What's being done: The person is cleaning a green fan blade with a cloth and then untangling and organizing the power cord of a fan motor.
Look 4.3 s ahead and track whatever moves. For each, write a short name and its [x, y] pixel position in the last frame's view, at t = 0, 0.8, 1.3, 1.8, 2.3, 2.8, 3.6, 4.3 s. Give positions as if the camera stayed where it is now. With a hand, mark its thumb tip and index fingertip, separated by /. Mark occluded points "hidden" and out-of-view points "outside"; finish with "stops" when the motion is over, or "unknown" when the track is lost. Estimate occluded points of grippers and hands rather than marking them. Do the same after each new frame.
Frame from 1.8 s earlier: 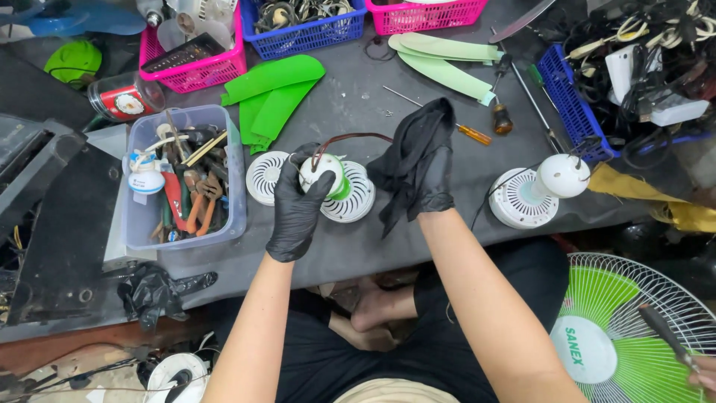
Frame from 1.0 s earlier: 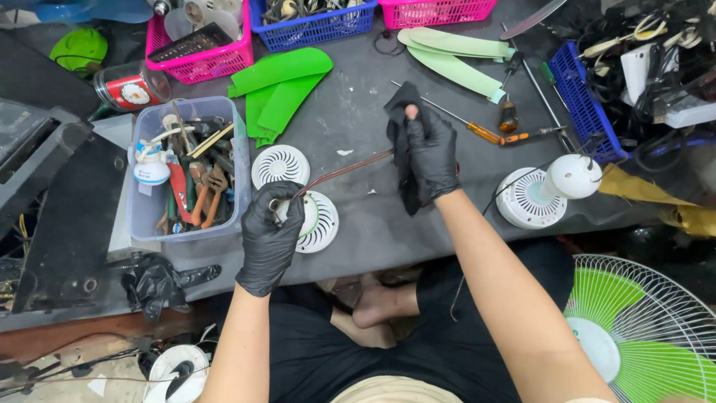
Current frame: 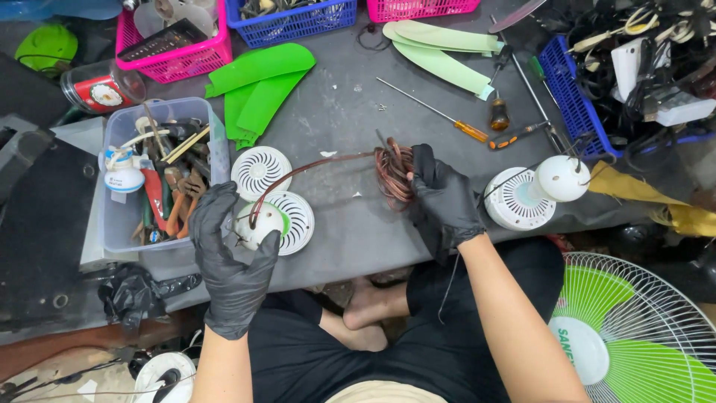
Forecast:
black cloth: [427, 213] [423, 237] [411, 171] [281, 221] [379, 152] [404, 123] [417, 140] [405, 148]
white and green fan motor: [273, 224] [278, 223] [277, 226] [273, 241] [275, 232] [278, 231] [274, 229] [309, 216]
brown power cord: [395, 171] [430, 171] [378, 171] [378, 171] [340, 181] [396, 173] [408, 158] [378, 137]
left hand: [278, 226]/[232, 196] [278, 226]/[238, 199] [278, 217]/[263, 202] [278, 227]/[276, 218] [276, 230]/[274, 220] [282, 224]/[278, 213] [287, 242]/[252, 189] [322, 228]/[279, 180]
right hand: [406, 175]/[420, 168] [429, 172]/[430, 154] [441, 148]/[436, 134] [293, 193]/[299, 198] [395, 102]/[402, 118] [410, 135]/[424, 127] [431, 117]/[420, 116] [419, 135]/[430, 125]

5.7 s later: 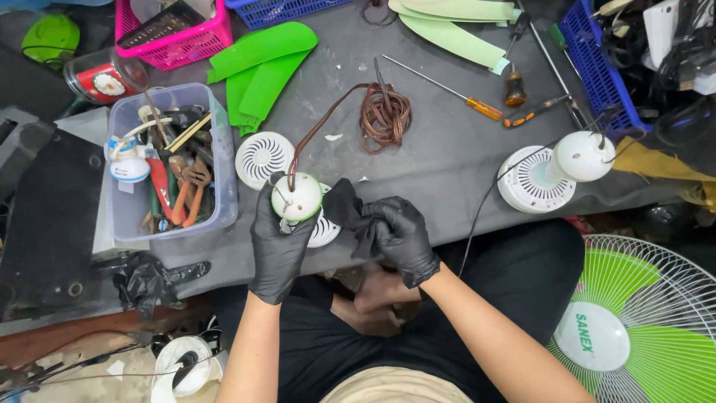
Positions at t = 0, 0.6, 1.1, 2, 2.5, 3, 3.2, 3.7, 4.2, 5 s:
black cloth: [350, 213] [330, 200] [295, 189] [336, 194] [378, 209] stops
white and green fan motor: [304, 208] [308, 207] [298, 207] [290, 208] [243, 220] stops
brown power cord: [384, 115] [384, 115] [384, 115] [384, 115] [381, 114] [408, 127] [386, 141] [367, 166] [363, 159] [346, 172]
left hand: [318, 202]/[278, 172] [307, 221]/[259, 198] [298, 227]/[252, 208] [265, 222]/[257, 196] [252, 251]/[244, 231] [368, 204]/[362, 182] [395, 177]/[355, 137] [357, 189]/[344, 165] [341, 170]/[338, 158] [345, 192]/[327, 168]
right hand: [376, 217]/[364, 212] [343, 217]/[333, 196] [348, 207]/[336, 187] [426, 166]/[420, 153] [387, 116]/[401, 81] [422, 115]/[431, 90] [399, 124]/[415, 107] [391, 145]/[393, 139] [394, 158]/[390, 144] [367, 171]/[370, 156]

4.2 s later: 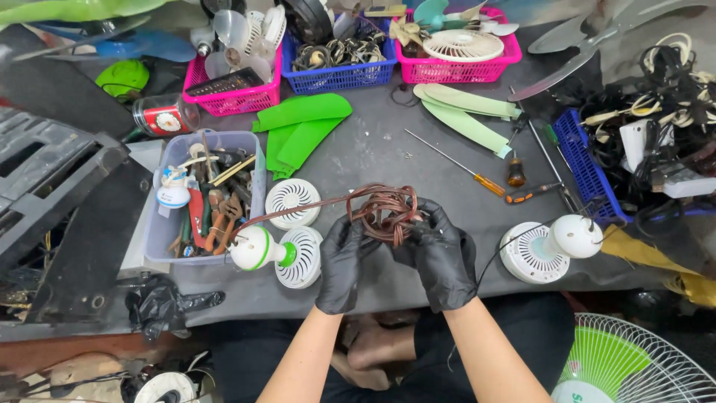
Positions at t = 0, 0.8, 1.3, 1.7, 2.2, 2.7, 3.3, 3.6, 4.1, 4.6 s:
brown power cord: [384, 212] [366, 221] [359, 223] [361, 227] [369, 221] [364, 221] [361, 218] [358, 220] [346, 217] [346, 218]
left hand: [363, 218]/[361, 208] [362, 239]/[350, 215] [360, 246]/[345, 216] [361, 248]/[348, 218] [366, 245]/[351, 215] [360, 235]/[350, 211] [345, 231]/[336, 205] [335, 223]/[332, 200] [333, 233]/[314, 208] [331, 232]/[315, 208]
right hand: [411, 214]/[408, 202] [385, 222]/[388, 210] [374, 240]/[378, 228] [389, 241]/[394, 208] [401, 225]/[402, 206] [402, 217]/[405, 216] [399, 218]/[395, 197] [394, 239]/[388, 229] [454, 210]/[457, 199] [410, 199]/[408, 182]

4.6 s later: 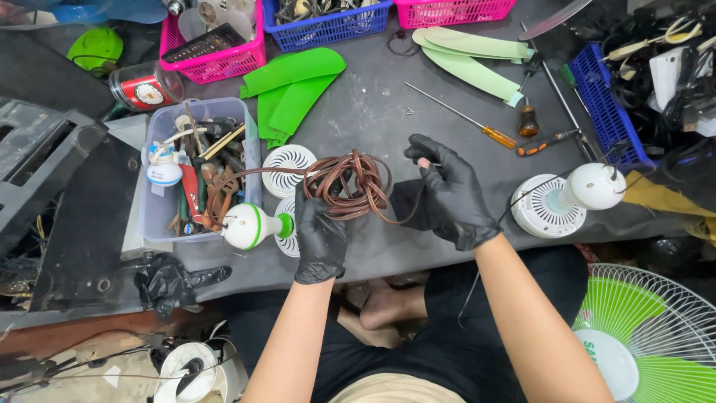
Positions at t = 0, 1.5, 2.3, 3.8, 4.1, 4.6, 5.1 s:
brown power cord: [347, 186] [356, 213] [362, 205] [382, 200] [388, 183] [374, 181] [383, 182]
left hand: [331, 201]/[313, 177] [358, 198]/[341, 194] [361, 192]/[345, 183] [385, 190]/[355, 170] [383, 169]/[359, 153] [368, 158]/[348, 149] [384, 171]/[372, 160]
right hand: [413, 160]/[410, 142] [410, 152]/[406, 160] [444, 170]/[428, 151] [407, 210]/[409, 201] [408, 193]/[399, 181] [405, 186]/[401, 176] [411, 189]/[416, 183]

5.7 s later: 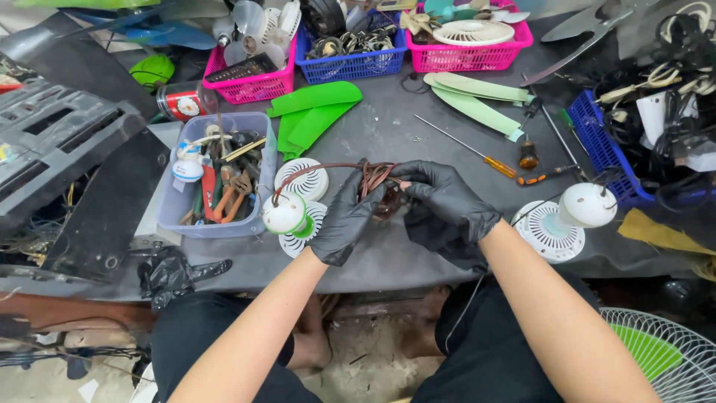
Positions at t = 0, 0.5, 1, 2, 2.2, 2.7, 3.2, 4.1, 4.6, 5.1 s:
brown power cord: [380, 187] [386, 167] [383, 152] [385, 191] [386, 195] [374, 182] [341, 155] [358, 189] stops
left hand: [396, 187]/[387, 165] [397, 164]/[387, 153] [407, 161]/[386, 144] [391, 187]/[376, 171] [391, 189]/[379, 177] [347, 169]/[337, 159] [313, 155]/[310, 151] [316, 153]/[321, 156] [317, 158]/[323, 163] [316, 161]/[324, 169]
right hand: [401, 183]/[394, 170] [406, 170]/[395, 156] [427, 126]/[421, 116] [407, 178]/[391, 161] [409, 165]/[385, 165] [461, 118]/[451, 141] [493, 127]/[442, 144] [391, 163]/[371, 159] [391, 158]/[386, 151] [368, 198]/[367, 187]

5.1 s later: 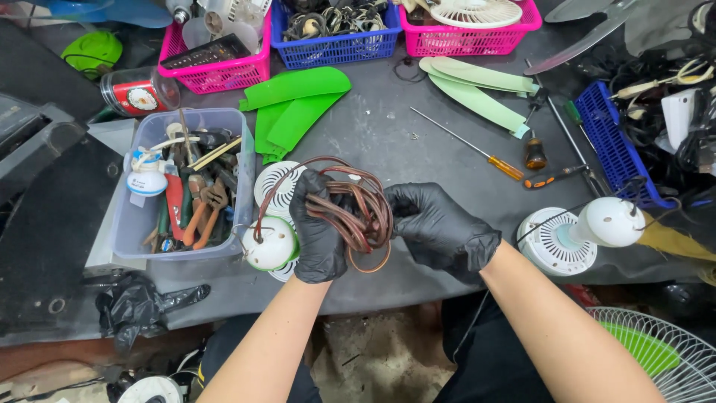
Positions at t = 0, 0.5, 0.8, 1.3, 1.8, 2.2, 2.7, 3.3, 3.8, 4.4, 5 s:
brown power cord: [350, 209] [345, 199] [341, 198] [335, 194] [343, 195] [348, 200] [356, 214] [366, 213] [351, 206] [339, 197] [328, 192]
left hand: [299, 174]/[309, 183] [284, 173]/[298, 185] [287, 171]/[311, 196] [300, 175]/[311, 190] [314, 186]/[317, 187] [318, 187]/[314, 179] [340, 182]/[335, 175] [337, 190]/[332, 184] [313, 182]/[310, 171] [302, 190]/[302, 172] [294, 189]/[291, 172]
right hand: [363, 221]/[361, 209] [439, 166]/[426, 147] [539, 114]/[480, 111] [531, 120]/[558, 89] [437, 162]/[434, 173] [387, 198]/[386, 192] [361, 247]/[361, 239] [450, 151]/[435, 164] [543, 116]/[540, 86] [426, 188]/[430, 217] [389, 291]/[406, 323]

